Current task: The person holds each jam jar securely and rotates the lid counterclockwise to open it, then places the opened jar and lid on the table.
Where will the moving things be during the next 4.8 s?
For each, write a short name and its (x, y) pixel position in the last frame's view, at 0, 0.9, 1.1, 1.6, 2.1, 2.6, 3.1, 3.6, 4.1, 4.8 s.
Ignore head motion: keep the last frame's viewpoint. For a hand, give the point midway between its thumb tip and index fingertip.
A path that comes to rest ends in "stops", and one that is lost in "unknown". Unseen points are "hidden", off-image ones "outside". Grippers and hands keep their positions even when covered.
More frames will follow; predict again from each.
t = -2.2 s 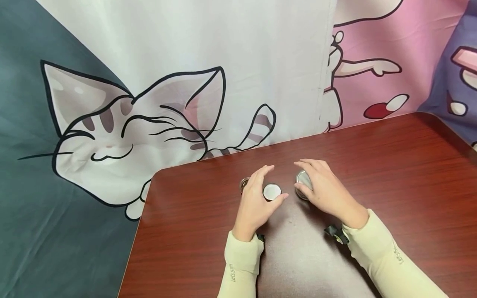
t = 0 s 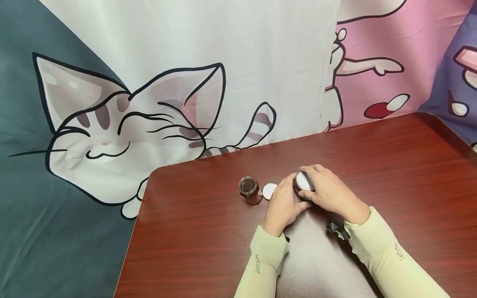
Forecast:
right hand: (301, 181) (301, 180) (300, 179) (298, 177) (298, 174) (296, 174) (295, 173) (296, 173) (295, 175) (293, 177)

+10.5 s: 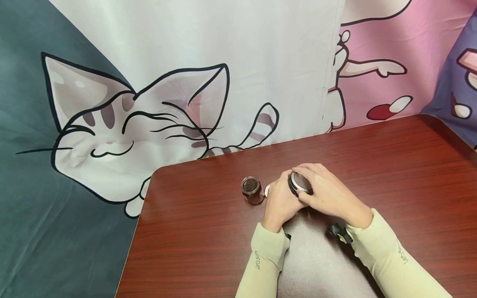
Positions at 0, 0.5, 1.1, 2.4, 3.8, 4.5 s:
silver metal jar lid: (301, 181) (301, 182) (301, 182) (305, 180) (313, 175) (316, 174)
right hand: (297, 180) (298, 183) (297, 183) (300, 179) (307, 174) (311, 173)

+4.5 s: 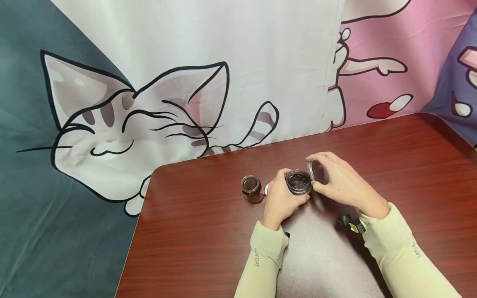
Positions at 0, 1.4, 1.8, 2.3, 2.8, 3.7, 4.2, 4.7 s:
silver metal jar lid: (316, 172) (318, 173) (317, 174) (318, 176) (317, 180) (319, 183) stops
right hand: (311, 171) (315, 171) (315, 172) (316, 174) (316, 177) (318, 182) stops

